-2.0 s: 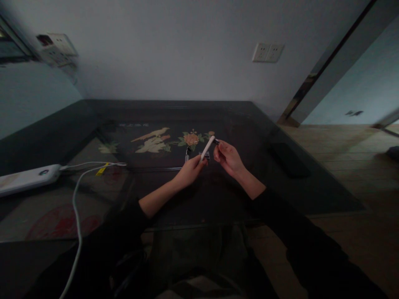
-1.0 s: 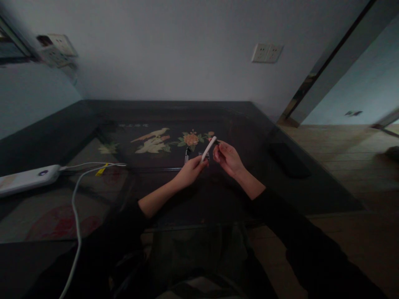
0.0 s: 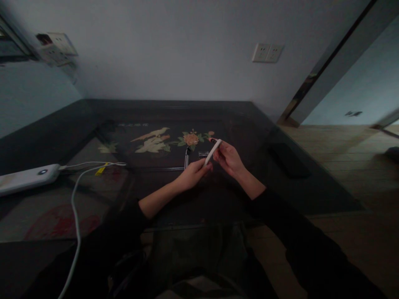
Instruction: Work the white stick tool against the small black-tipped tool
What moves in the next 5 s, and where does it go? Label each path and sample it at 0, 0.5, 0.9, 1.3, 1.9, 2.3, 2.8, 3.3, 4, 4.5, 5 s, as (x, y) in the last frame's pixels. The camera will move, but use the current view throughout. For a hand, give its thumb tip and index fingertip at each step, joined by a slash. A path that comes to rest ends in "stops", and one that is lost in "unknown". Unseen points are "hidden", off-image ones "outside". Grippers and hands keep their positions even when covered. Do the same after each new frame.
white stick nail file: (213, 151) (206, 147) (207, 148) (212, 151) (205, 147) (212, 152) (206, 147) (205, 148) (211, 150) (205, 147) (211, 151)
left hand: (212, 166)/(211, 171) (207, 160)/(205, 165) (206, 161)/(206, 166) (210, 165)/(210, 170) (205, 160)/(205, 166) (211, 165)/(210, 171) (206, 160)/(206, 166) (206, 160)/(206, 166) (210, 163)/(209, 169) (205, 159)/(205, 165) (210, 165)/(209, 170)

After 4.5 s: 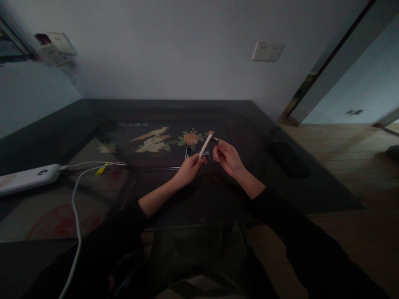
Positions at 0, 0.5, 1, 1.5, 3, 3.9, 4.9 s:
left hand: (205, 159)/(205, 164) (210, 164)/(209, 169) (207, 159)/(206, 164) (210, 163)/(209, 169) (206, 159)/(206, 164) (210, 163)/(210, 169) (211, 165)/(210, 170)

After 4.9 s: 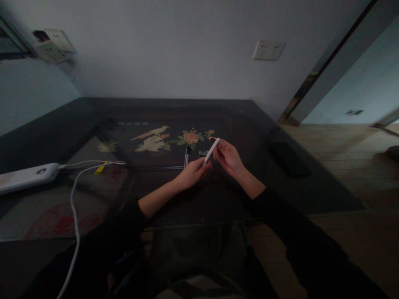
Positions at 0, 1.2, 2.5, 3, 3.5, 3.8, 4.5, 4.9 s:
white stick nail file: (211, 150) (212, 151) (181, 137) (183, 144) (178, 154) stops
small black-tipped tool: (214, 140) (214, 139) (213, 142) (213, 142) (211, 145) (211, 145) (206, 149) (203, 153)
left hand: (211, 164)/(210, 169) (212, 165)/(211, 170) (183, 139)/(189, 142) (185, 143)/(185, 146) (181, 152)/(180, 146) (181, 152)/(179, 148) (195, 155)/(196, 147) (200, 158)/(202, 154)
right hand: (217, 141)/(209, 140) (218, 142)/(211, 139) (215, 142)/(209, 142) (214, 142)/(210, 143) (212, 144)/(208, 145) (211, 144)/(207, 145) (204, 151)/(203, 150) (200, 156)/(200, 154)

